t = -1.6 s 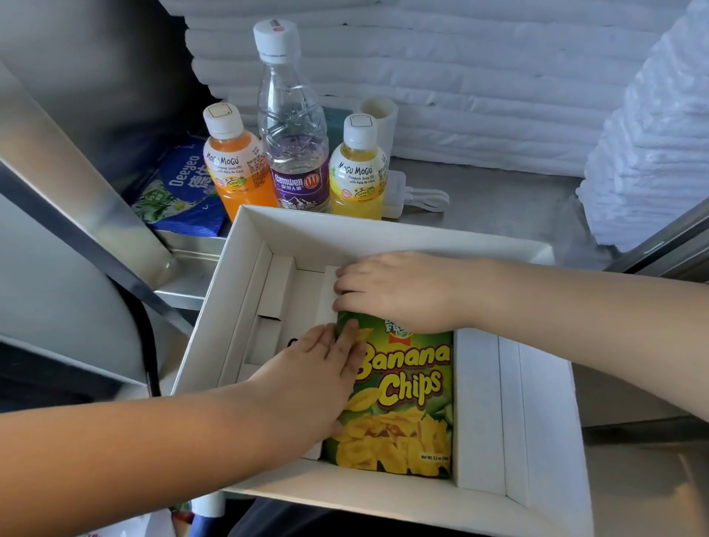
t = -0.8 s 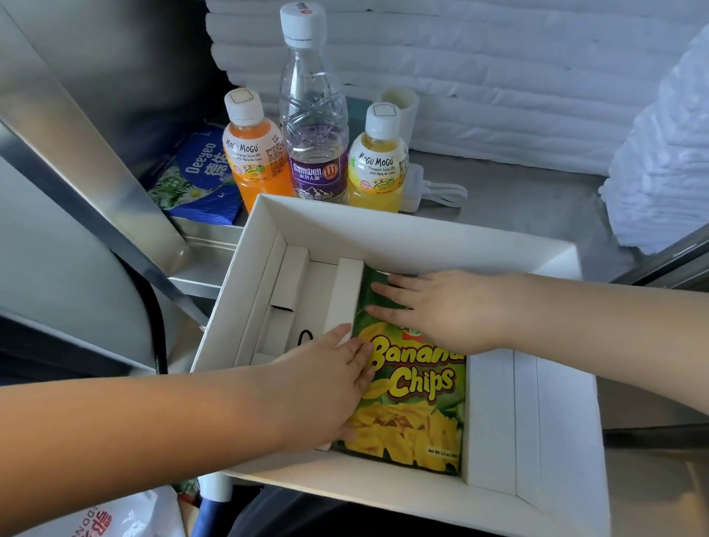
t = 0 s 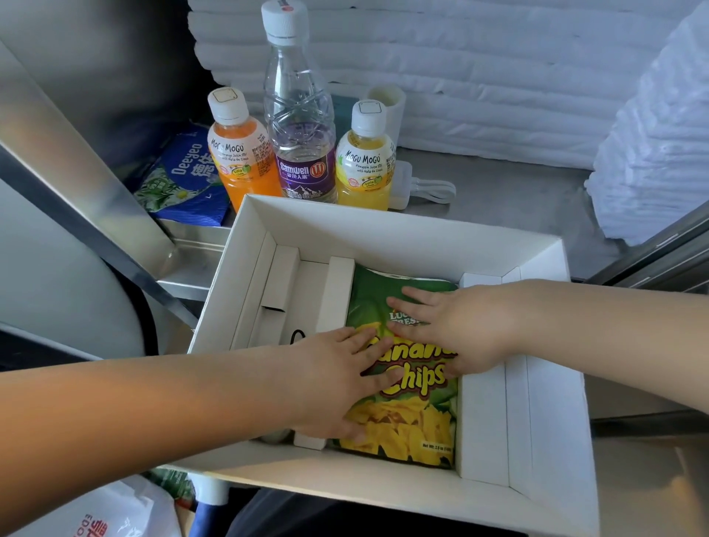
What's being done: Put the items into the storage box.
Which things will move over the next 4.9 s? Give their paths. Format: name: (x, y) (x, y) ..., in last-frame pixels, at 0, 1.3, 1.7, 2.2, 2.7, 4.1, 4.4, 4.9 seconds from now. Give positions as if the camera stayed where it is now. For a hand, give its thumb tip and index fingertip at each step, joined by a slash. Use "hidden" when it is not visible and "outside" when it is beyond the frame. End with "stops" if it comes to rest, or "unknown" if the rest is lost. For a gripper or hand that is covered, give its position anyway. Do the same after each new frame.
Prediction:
green banana chips bag: (401, 368) (398, 364) (399, 365) (356, 274) stops
blue and green wet wipes pack: (185, 178) (185, 178) (185, 178) (185, 178) (185, 178) (196, 159) (194, 153) (182, 109)
left hand: (375, 423)/(412, 360) (376, 372)/(388, 308) (371, 352)/(379, 281) (357, 287)/(371, 251) (174, 170)/(168, 139) (234, 176)/(168, 148) (235, 168)/(168, 147) (219, 119)/(135, 80)
right hand: (437, 365)/(383, 318) (440, 344)/(402, 300) (447, 342)/(435, 308) (402, 262)/(376, 261) (295, 184)/(274, 171) (264, 186)/(221, 142) (258, 186)/(224, 151) (254, 188)/(223, 152)

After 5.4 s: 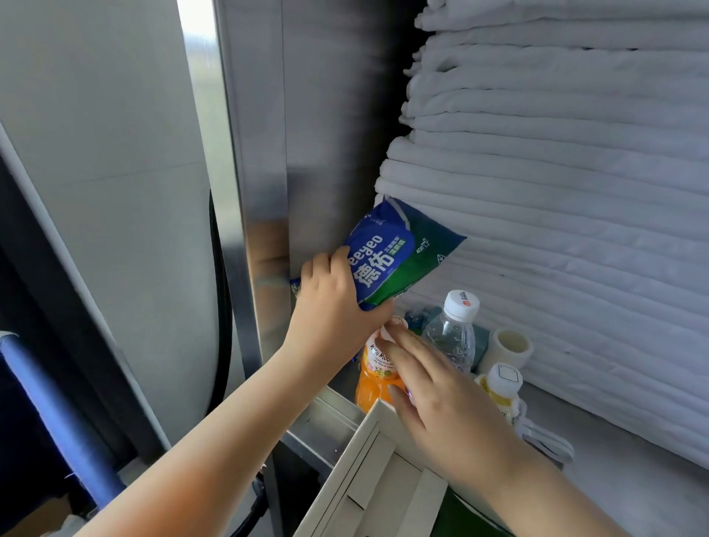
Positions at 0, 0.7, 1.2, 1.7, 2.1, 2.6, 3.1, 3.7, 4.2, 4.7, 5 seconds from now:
blue and green wet wipes pack: (374, 266) (441, 415) outside outside outside outside outside outside stops
left hand: (390, 294)/(344, 241) (453, 484)/(410, 363) outside/(470, 495) outside outside outside outside outside outside outside outside
right hand: (390, 391)/(378, 342) (516, 425)/(482, 383) unknown

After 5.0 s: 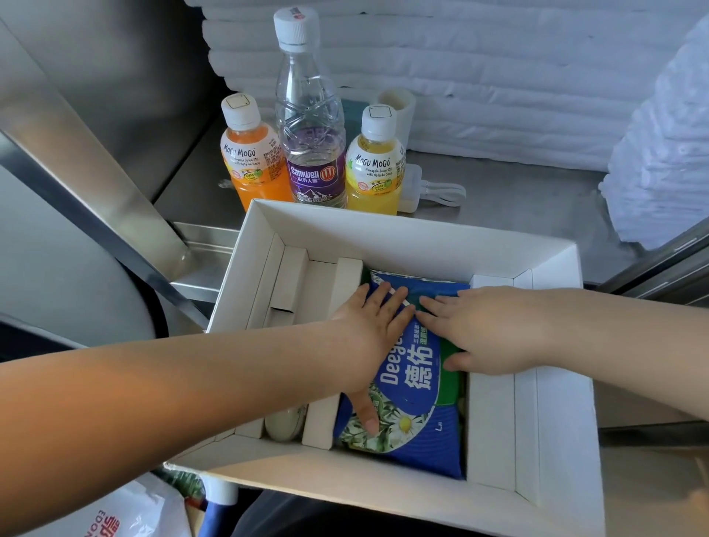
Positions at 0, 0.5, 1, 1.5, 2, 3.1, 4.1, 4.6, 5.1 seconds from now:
small blue bottle: hidden hidden hidden hidden hidden outside (294, 243) (307, 258) (303, 289)
left hand: (375, 416)/(413, 295) (403, 367)/(423, 276) (252, 109)/(255, 96) (247, 125)/(259, 103) (262, 68)/(280, 57) outside (280, 196)/(306, 178) (302, 214)/(311, 191) (315, 247)/(306, 199)
right hand: (437, 358)/(407, 304) (425, 320)/(406, 299) (410, 123)/(391, 133) (333, 14)/outside (303, 53)/(262, 7) (304, 54)/outside (309, 287)/(274, 170) (312, 278)/(278, 189) (319, 284)/(303, 244)

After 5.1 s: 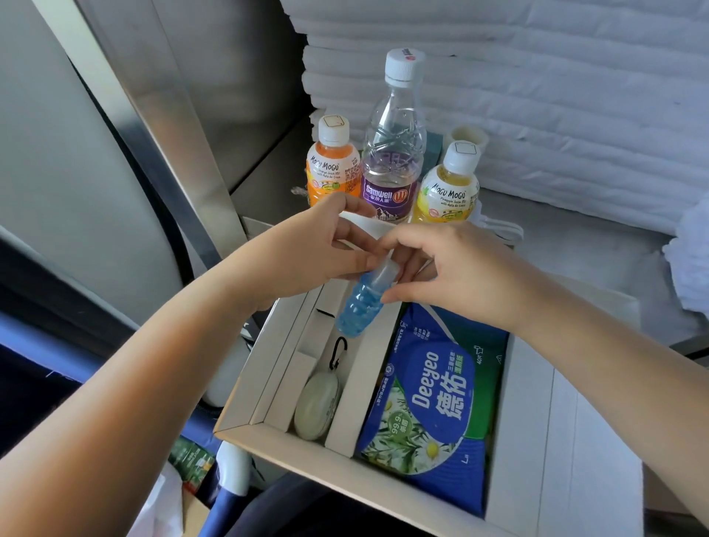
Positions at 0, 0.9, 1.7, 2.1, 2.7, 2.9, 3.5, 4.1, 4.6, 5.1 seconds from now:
small blue bottle: (366, 299) (358, 309) (354, 307) (358, 312) stops
clear water bottle with purple label: (393, 150) (393, 150) (393, 150) (393, 150) (393, 150) (402, 156) (443, 61) (435, 356) (434, 455) (448, 468)
left hand: (381, 262)/(378, 216) (319, 355)/(354, 314) (339, 363)/(359, 317) (373, 317)/(393, 268) (413, 89)/(425, 15) (417, 87)/(430, 39) outside (390, 276)/(381, 260) (364, 390)/(374, 396) (359, 435)/(388, 405)
right hand: (380, 297)/(370, 257) (378, 284)/(377, 286) (420, 312)/(356, 270) (395, 273)/(375, 268) (417, 166)/(438, 99) (406, 176)/(427, 107) (412, 160)/(472, 32) (440, 399)/(419, 280) (439, 490)/(404, 400) (489, 497)/(445, 429)

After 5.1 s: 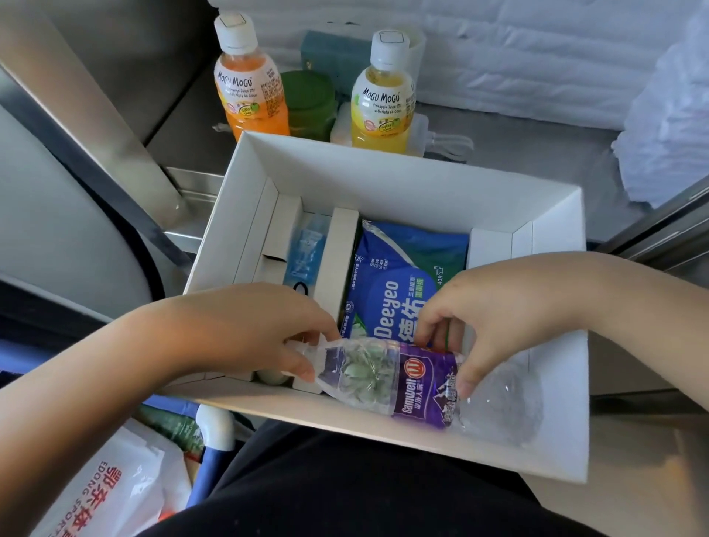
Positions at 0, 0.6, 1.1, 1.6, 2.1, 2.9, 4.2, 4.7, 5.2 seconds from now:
clear water bottle with purple label: (410, 383) (411, 384) (400, 366) stops
white roll: (411, 52) (411, 52) (411, 52) (411, 52) (399, 61) (396, 65) (417, 38) (281, 254) (273, 289)
left hand: (322, 370)/(349, 337) (325, 364)/(352, 347) (332, 333)/(364, 298) (340, 123)/(351, 90) (328, 117)/(343, 84) (336, 121)/(349, 104) (425, 107)/outside (296, 281)/(262, 222) (274, 363)/(233, 292)
right hand: (449, 400)/(407, 350) (460, 411)/(430, 362) (440, 351)/(407, 306) (420, 79)/(409, 61) (404, 59)/(401, 40) (403, 66)/(364, 30) (471, 52)/outside (313, 242)/(276, 198) (283, 271)/(249, 248)

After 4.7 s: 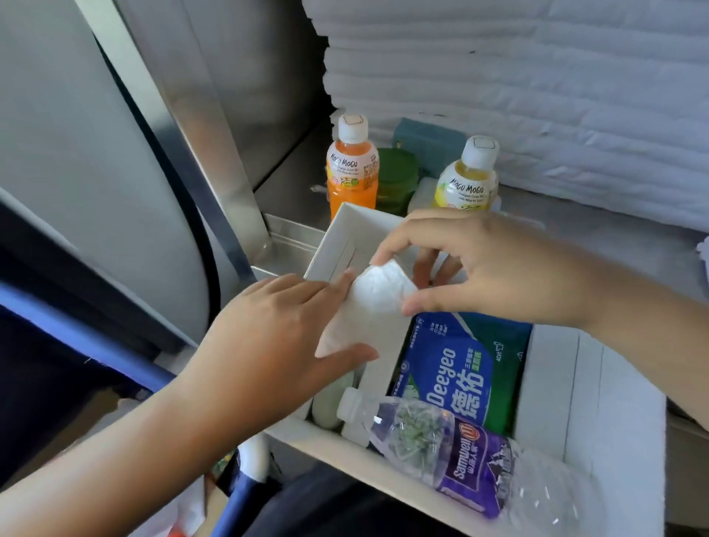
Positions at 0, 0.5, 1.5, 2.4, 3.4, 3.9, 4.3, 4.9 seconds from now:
white roll: (366, 313) (343, 338) (328, 369) (315, 372) stops
orange Mogu Mogu bottle: (352, 170) (352, 170) (352, 170) (352, 170) (369, 178) (364, 176) (362, 172) (386, 115)
yellow Mogu Mogu bottle: (465, 188) (465, 188) (465, 188) (465, 188) (465, 197) (467, 195) (500, 179) (567, 129)
left hand: (379, 342)/(351, 280) (334, 408)/(310, 334) (323, 389)/(313, 365) (360, 247)/(361, 211) (376, 167)/(380, 114) (368, 167)/(372, 99) (371, 165)/(356, 91) (402, 116)/(387, 12)
right hand: (398, 310)/(374, 268) (358, 325)/(332, 300) (340, 340)/(317, 309) (409, 246)/(389, 237) (460, 215)/(466, 134) (461, 213)/(469, 133) (495, 190)/(528, 101) (566, 148)/(667, 32)

